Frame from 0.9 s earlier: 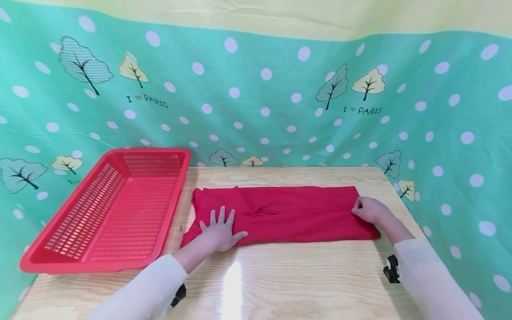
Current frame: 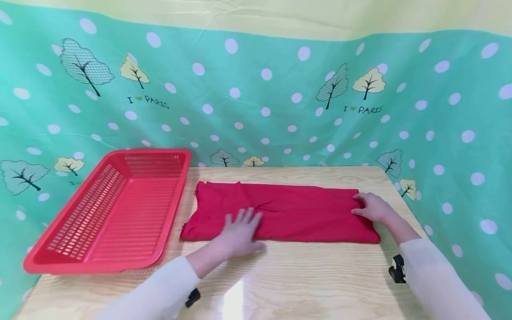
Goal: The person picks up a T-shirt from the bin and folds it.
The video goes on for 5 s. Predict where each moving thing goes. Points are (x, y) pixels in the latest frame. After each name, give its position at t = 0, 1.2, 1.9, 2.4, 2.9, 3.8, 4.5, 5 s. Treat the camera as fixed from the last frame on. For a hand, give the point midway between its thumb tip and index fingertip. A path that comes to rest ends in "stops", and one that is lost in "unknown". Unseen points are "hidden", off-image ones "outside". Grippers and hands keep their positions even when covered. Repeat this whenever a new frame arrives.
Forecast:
red T-shirt: (280, 213) (281, 212) (278, 212) (270, 213) (255, 213) (251, 209) stops
left hand: (261, 232) (337, 241) (343, 225) (336, 202) (296, 197) (257, 226) stops
right hand: (352, 205) (353, 205) (341, 183) (327, 175) (297, 171) (271, 188) (272, 189) (293, 186)

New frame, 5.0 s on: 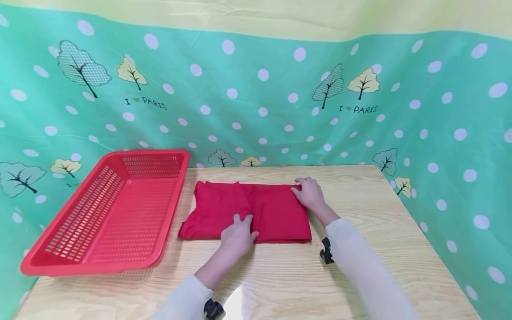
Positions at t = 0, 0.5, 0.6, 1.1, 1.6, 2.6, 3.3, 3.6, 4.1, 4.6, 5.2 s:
red T-shirt: (248, 207) (247, 211) (247, 211) (248, 211) (252, 210) (251, 218) (273, 233) (289, 239) (284, 240) (277, 234) (277, 229)
left hand: (252, 226) (297, 235) (300, 236) (304, 235) (301, 236) (268, 246) (260, 231) (269, 232) (252, 228) (243, 206) (241, 205)
right hand: (291, 185) (294, 189) (295, 190) (296, 190) (303, 188) (307, 210) (334, 236) (349, 244) (322, 230) (299, 203) (296, 205)

